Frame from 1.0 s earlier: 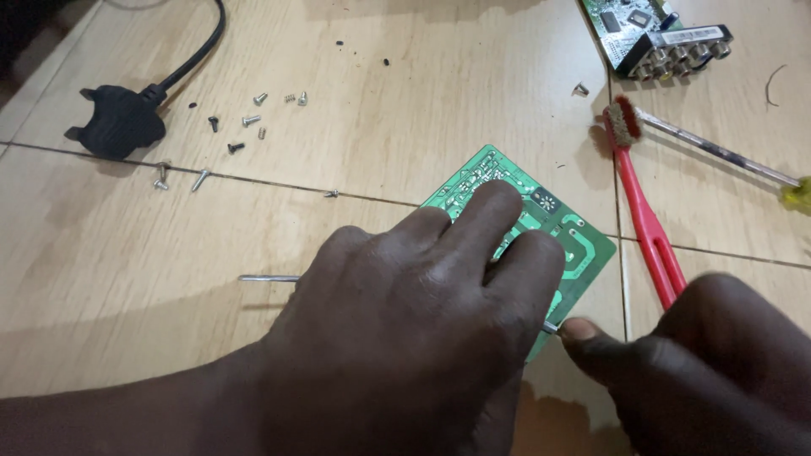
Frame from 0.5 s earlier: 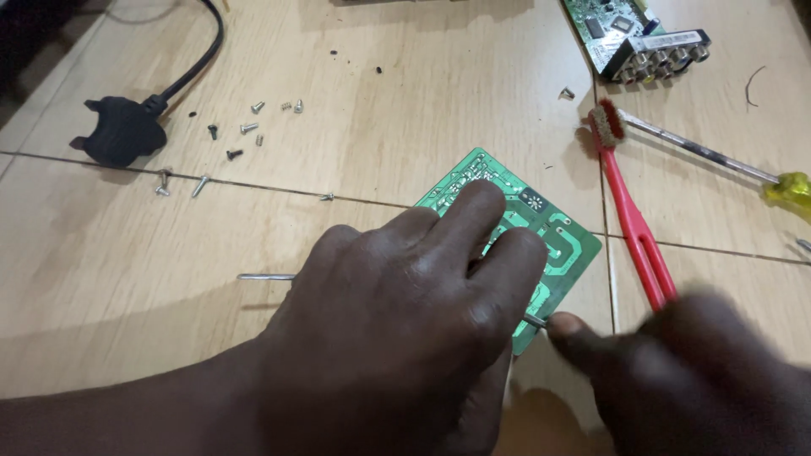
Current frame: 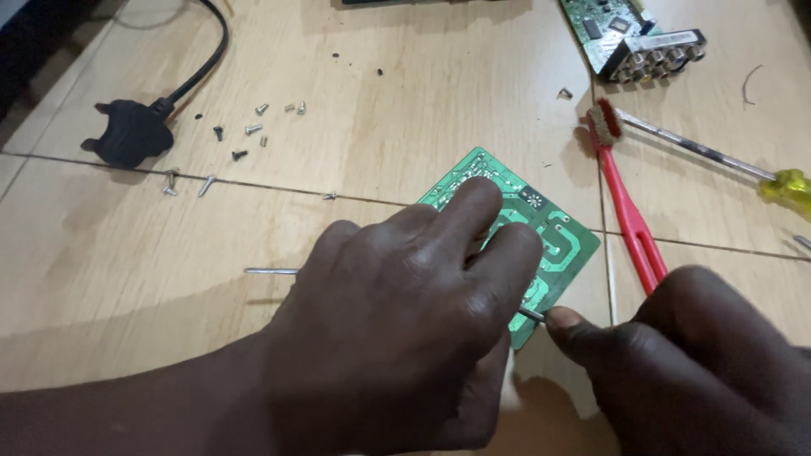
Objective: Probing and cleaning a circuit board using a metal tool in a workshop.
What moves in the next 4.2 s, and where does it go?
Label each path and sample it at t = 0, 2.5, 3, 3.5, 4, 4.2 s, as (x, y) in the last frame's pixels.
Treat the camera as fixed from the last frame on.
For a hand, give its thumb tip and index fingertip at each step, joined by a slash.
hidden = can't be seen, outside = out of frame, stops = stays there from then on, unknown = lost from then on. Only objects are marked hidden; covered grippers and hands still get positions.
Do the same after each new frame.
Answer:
green circuit board: (520, 218) (511, 242) (504, 235) (498, 315) (492, 310) (492, 305)
thin pointed metal probe: (289, 271) (237, 235) (232, 242) (228, 247) stops
left hand: (481, 344)/(494, 271) (412, 352)/(460, 331) (421, 344)/(461, 317) (419, 343)/(447, 319) (410, 325)/(435, 317) (417, 321)/(435, 308)

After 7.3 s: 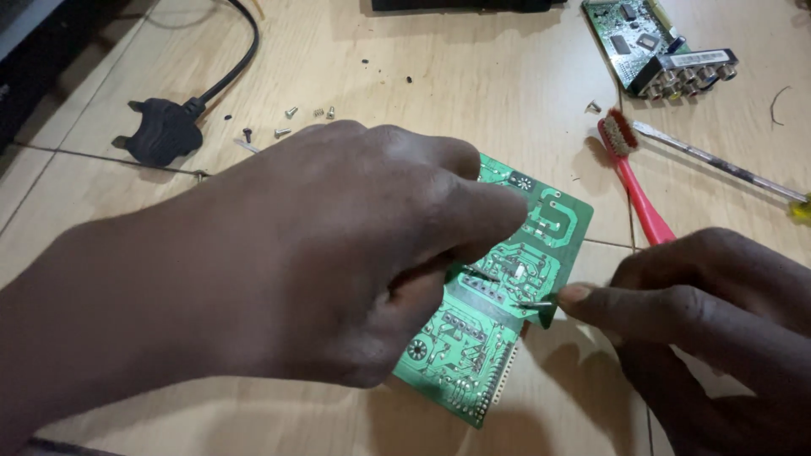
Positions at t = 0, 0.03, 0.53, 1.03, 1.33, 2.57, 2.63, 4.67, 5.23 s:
green circuit board: (488, 281) (488, 282) (497, 288) (501, 304) (498, 314) (511, 335) (512, 331) stops
thin pointed metal probe: (469, 270) (469, 270) (494, 284) (495, 302) (500, 309) (517, 330) stops
flat-tipped metal needle file: hidden hidden (561, 293) (561, 314) (554, 330) (568, 381) (586, 363) hidden hidden
left hand: (447, 282)/(452, 278) (448, 280)/(452, 278) (467, 279)/(453, 288) (431, 280)/(458, 292) (455, 292)/(466, 302) (468, 323)/(496, 309) (462, 321)/(494, 308) (421, 305)/(480, 301) (424, 317)/(487, 298)

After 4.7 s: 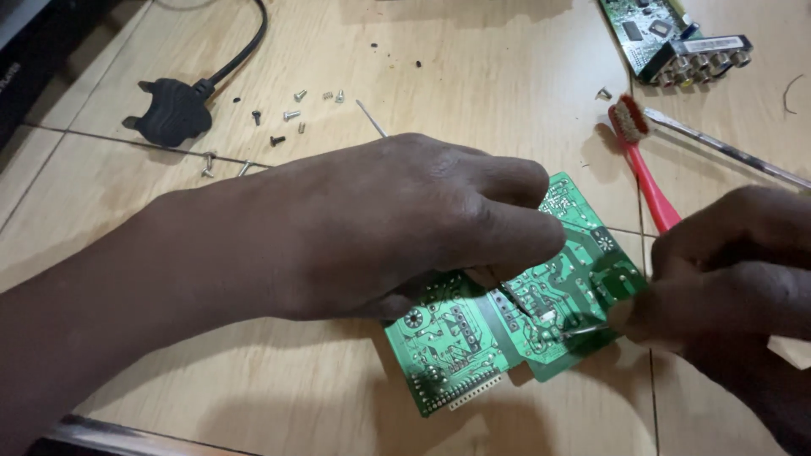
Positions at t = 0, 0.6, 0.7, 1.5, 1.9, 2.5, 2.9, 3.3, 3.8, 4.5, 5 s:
green circuit board: (507, 291) (506, 292) (505, 291) (502, 290) (506, 294) (510, 290) (505, 285) (505, 286) (509, 287) (523, 294) (518, 293)
thin pointed metal probe: (506, 290) (507, 292) (506, 290) (507, 294) (510, 299) (502, 286) (458, 226) (450, 224) (448, 225) (456, 230) (446, 231)
flat-tipped metal needle file: hidden hidden hidden hidden (560, 337) (582, 287) (553, 299) (536, 295) stops
left hand: (419, 274)/(476, 264) (422, 286)/(482, 262) (446, 284)/(484, 261) (438, 274)/(479, 272) (469, 279)/(479, 277) (416, 276)/(481, 269) (416, 239)/(450, 277) (432, 242)/(435, 270) (481, 275)/(462, 285) (497, 286)/(453, 263) (497, 289)/(448, 258)

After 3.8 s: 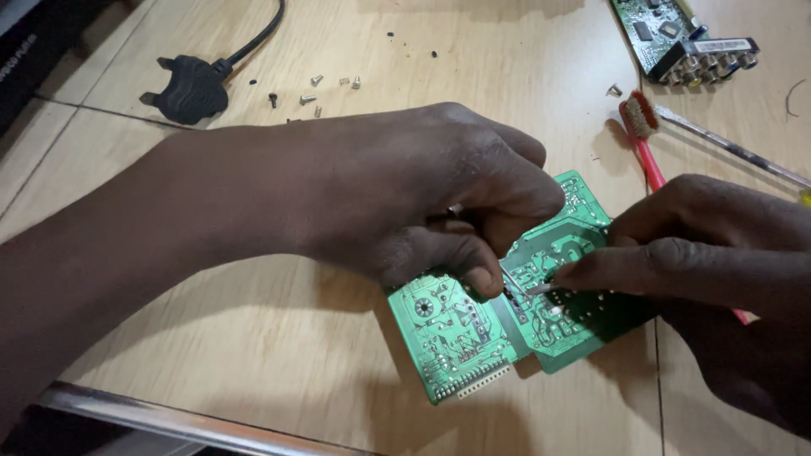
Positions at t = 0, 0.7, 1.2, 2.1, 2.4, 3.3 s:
green circuit board: (517, 279) (531, 287) (526, 286) (510, 308) stops
thin pointed metal probe: (459, 213) (466, 219) (456, 220) (487, 107) (632, 126) (551, 236)
flat-tipped metal needle file: (542, 289) (547, 289) (544, 293) (772, 25) outside (671, 243)
left hand: (491, 265)/(472, 273) (505, 277)/(464, 251) (505, 280)/(459, 245) (566, 166)/(528, 159) (622, 130)/(621, 127) (595, 189)/(571, 185)
right hand: (625, 264)/(558, 267) (645, 244)/(567, 271) (662, 259)/(569, 265) outside/(752, 78) outside (634, 239)/(626, 245)

